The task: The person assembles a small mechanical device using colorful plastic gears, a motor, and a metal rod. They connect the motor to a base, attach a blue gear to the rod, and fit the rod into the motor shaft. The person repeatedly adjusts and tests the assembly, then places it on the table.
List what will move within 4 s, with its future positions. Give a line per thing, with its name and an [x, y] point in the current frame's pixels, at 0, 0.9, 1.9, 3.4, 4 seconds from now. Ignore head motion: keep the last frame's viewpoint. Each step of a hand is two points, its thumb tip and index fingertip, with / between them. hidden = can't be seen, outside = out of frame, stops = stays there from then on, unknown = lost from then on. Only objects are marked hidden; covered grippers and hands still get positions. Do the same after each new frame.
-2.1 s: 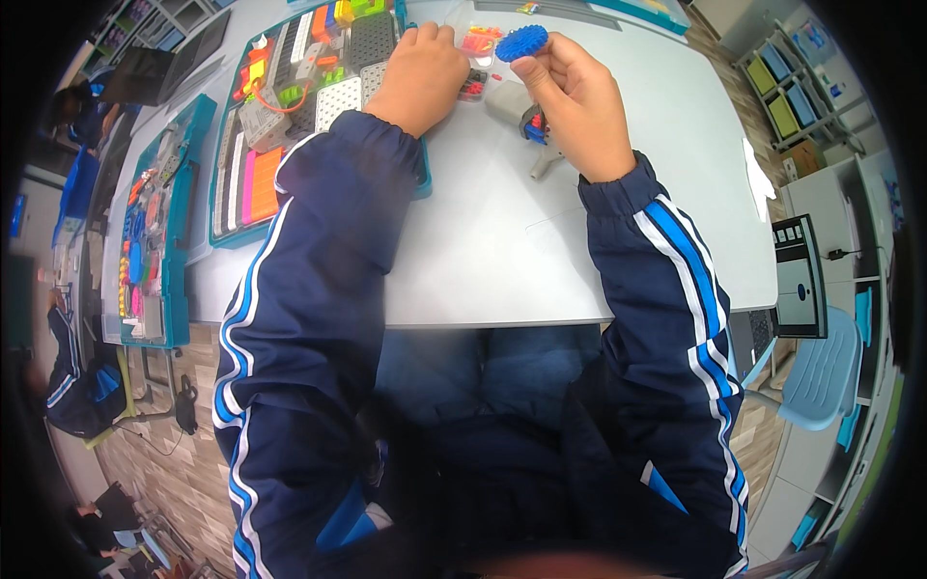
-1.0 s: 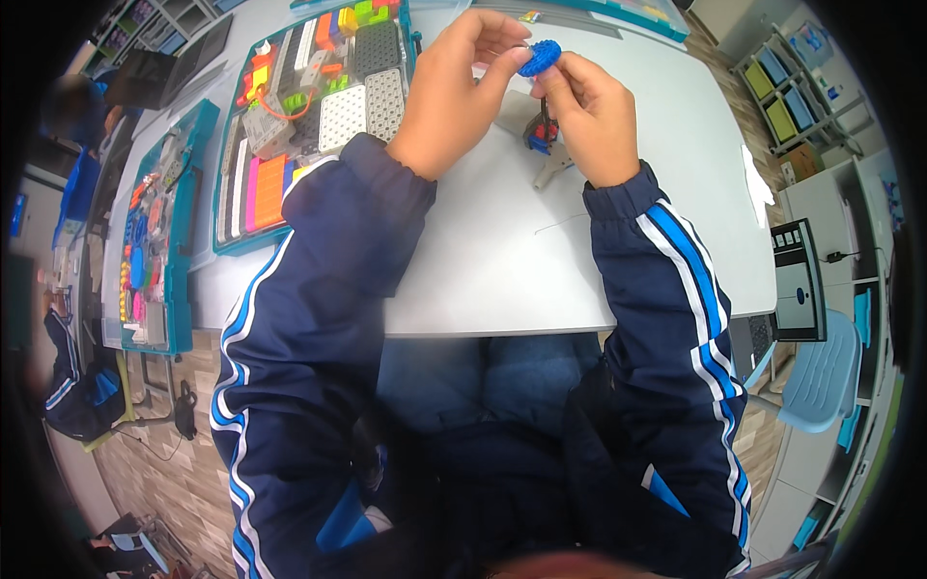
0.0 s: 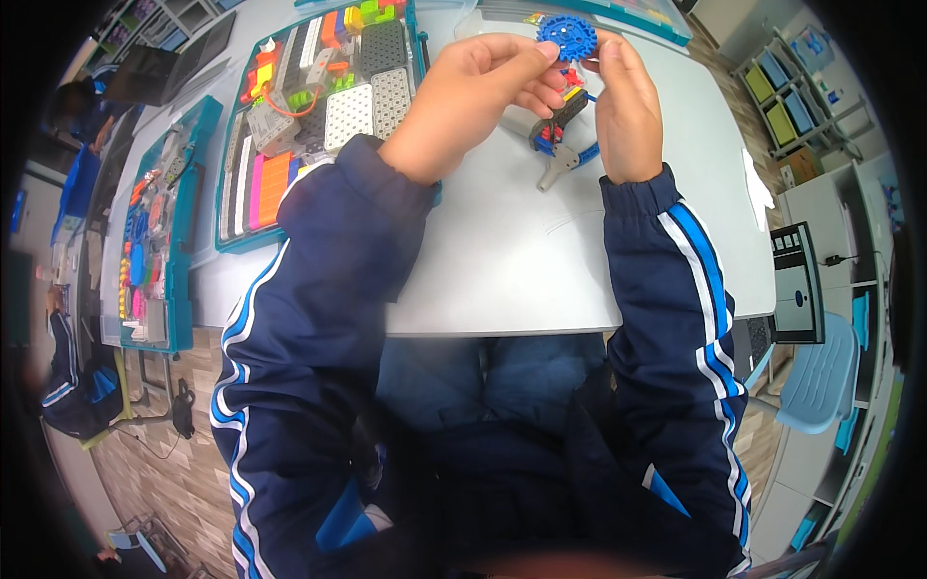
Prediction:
blue gear on metal rod: [566, 38] [580, 50] [584, 56] [553, 60] [553, 57]
left hand: [553, 49]/[564, 73] [553, 78]/[552, 52] [559, 85]/[557, 54] [538, 71]/[532, 51] [532, 63]/[532, 40]
right hand: [609, 45]/[577, 31] [582, 67]/[566, 31] [583, 67]/[574, 41] [594, 57]/[591, 37] [585, 54]/[586, 29]

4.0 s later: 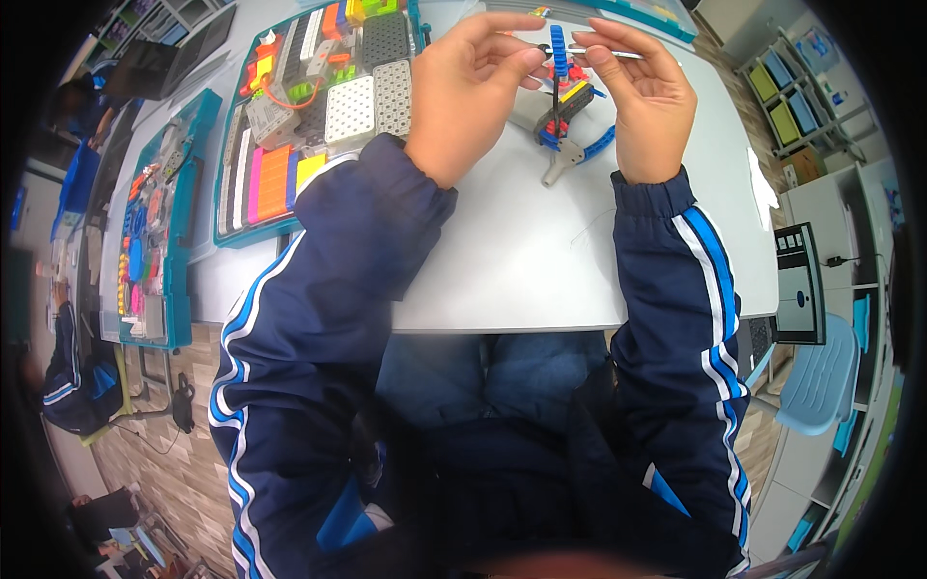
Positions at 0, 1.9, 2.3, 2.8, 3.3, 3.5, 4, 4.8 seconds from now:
blue gear on metal rod: [559, 51] [564, 60] [562, 62] [564, 62] [563, 58] [566, 59] [577, 81] [562, 76]
small black shaft collar: [543, 51] [552, 60] [551, 63] [552, 62] [551, 57] [556, 62] [574, 90] [557, 84]
left hand: [538, 56]/[538, 33] [542, 65]/[534, 57] [543, 68]/[537, 63] [545, 69]/[540, 62] [546, 63]/[542, 57] [552, 69]/[540, 42] [575, 103]/[586, 68] [552, 82]/[568, 62]
right hand: [592, 48]/[594, 23] [599, 56]/[596, 40] [594, 58]/[587, 41] [594, 57]/[583, 39] [596, 51]/[583, 29] [597, 50]/[584, 30] [587, 50]/[582, 21] [605, 39]/[591, 15]

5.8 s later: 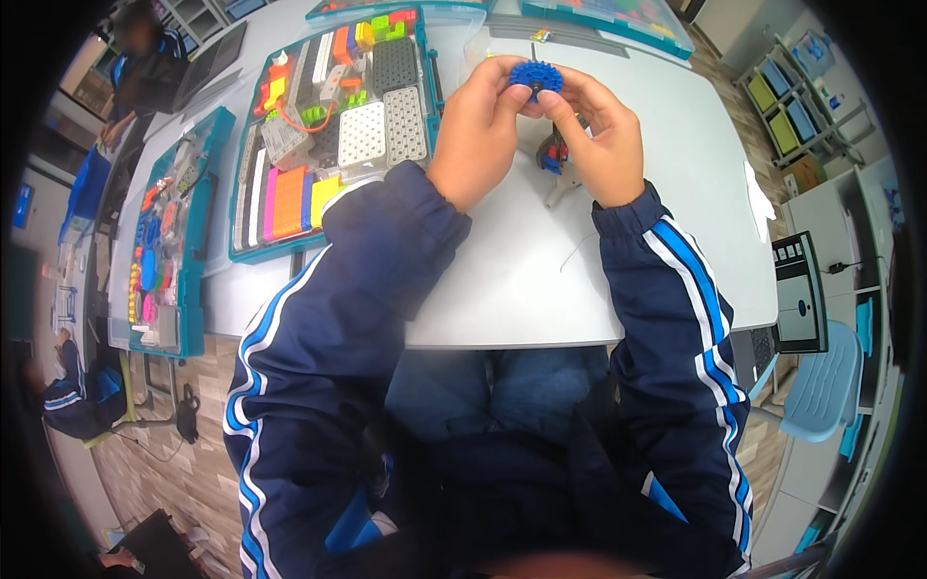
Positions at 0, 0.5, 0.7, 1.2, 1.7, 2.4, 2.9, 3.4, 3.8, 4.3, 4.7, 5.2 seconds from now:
blue gear on metal rod: [536, 78] [535, 84] [535, 82] [535, 85] [534, 85] [529, 90] [528, 90] [529, 90] [527, 90] [530, 90] [532, 86] [526, 94]
right hand: [544, 99]/[541, 72] [547, 100]/[542, 72] [546, 101]/[543, 73] [546, 102]/[548, 74] [546, 102]/[546, 75] [536, 107]/[538, 82] [535, 108]/[539, 81] [535, 112]/[536, 83] [534, 109]/[538, 82] [537, 108]/[540, 82] [539, 106]/[542, 76] [532, 110]/[535, 91]

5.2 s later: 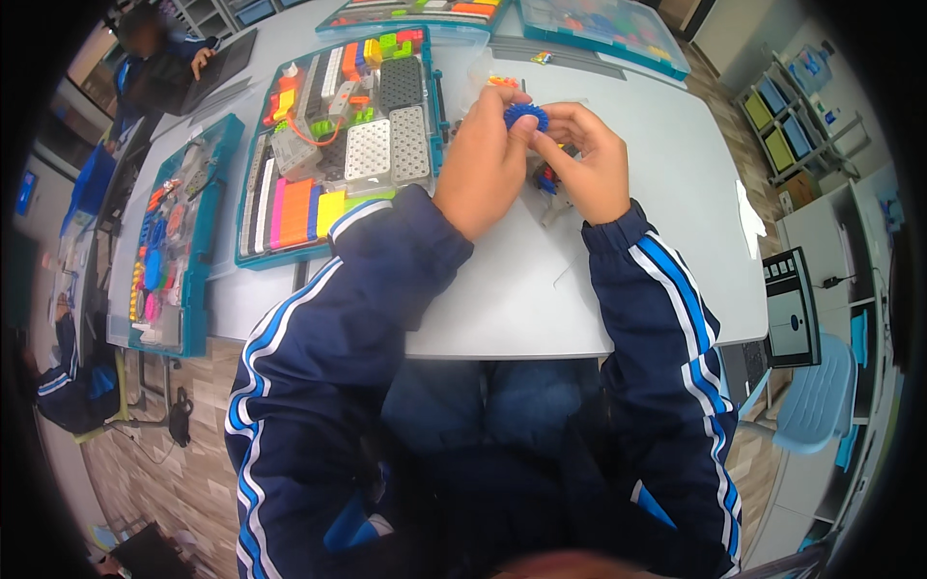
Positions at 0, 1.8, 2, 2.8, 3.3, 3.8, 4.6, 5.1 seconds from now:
left hand: [526, 120]/[518, 103] [514, 154]/[520, 126] [535, 142]/[534, 113] [538, 175]/[530, 139] stops
right hand: [531, 133]/[534, 115] [774, 362]/[774, 360] [733, 370]/[739, 372] [710, 332]/[727, 332] [714, 328]/[729, 329] stops

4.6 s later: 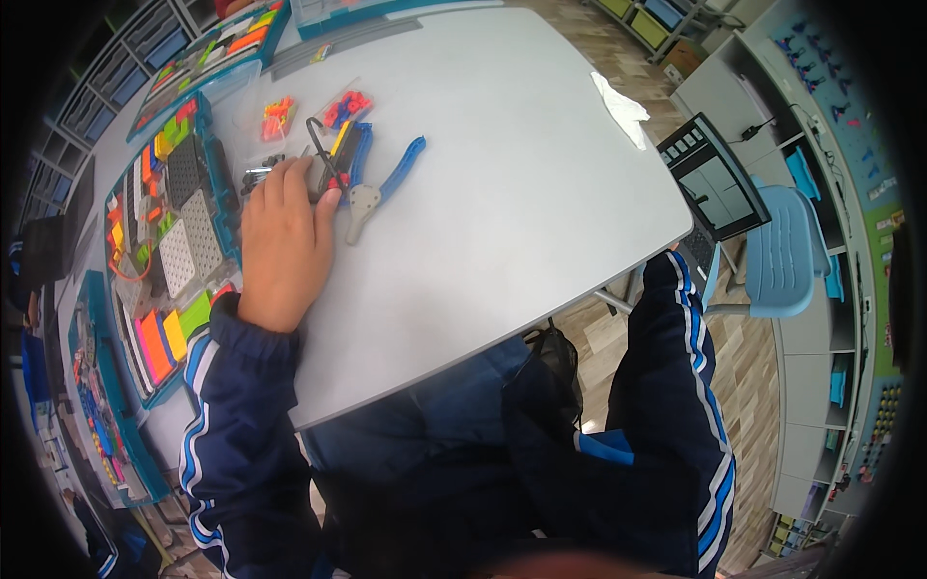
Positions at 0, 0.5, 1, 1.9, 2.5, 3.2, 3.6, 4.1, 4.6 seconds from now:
left hand: [328, 194]/[307, 161] [327, 194]/[307, 162] [324, 199]/[305, 161] [285, 219]/[291, 181] [286, 216]/[290, 185] stops
right hand: [641, 226]/[656, 221] [643, 225]/[658, 221] [662, 220]/[674, 219] [690, 226]/[692, 230] [645, 237]/[663, 230] [639, 239]/[660, 234] stops

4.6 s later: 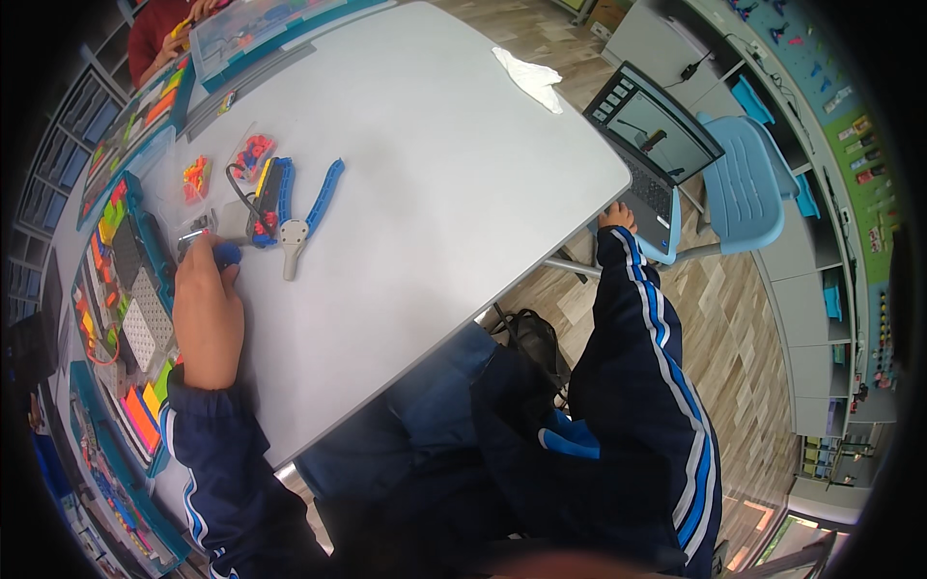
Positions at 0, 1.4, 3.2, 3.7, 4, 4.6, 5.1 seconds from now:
blue gear on metal rod: [226, 253] [229, 254] [176, 215] [178, 237] [182, 242] [182, 241] [177, 214]
left hand: [223, 269]/[213, 241] [226, 270]/[217, 242] [149, 232]/[166, 205] [166, 253]/[163, 226] [174, 263]/[170, 238] [176, 256]/[171, 233] [160, 235]/[167, 208]
right hand: [593, 201]/[611, 197] [600, 189]/[614, 180] [191, 218]/[195, 231] [189, 237]/[192, 248] [191, 243]/[192, 250] [193, 241]/[189, 249] [191, 198]/[190, 212]

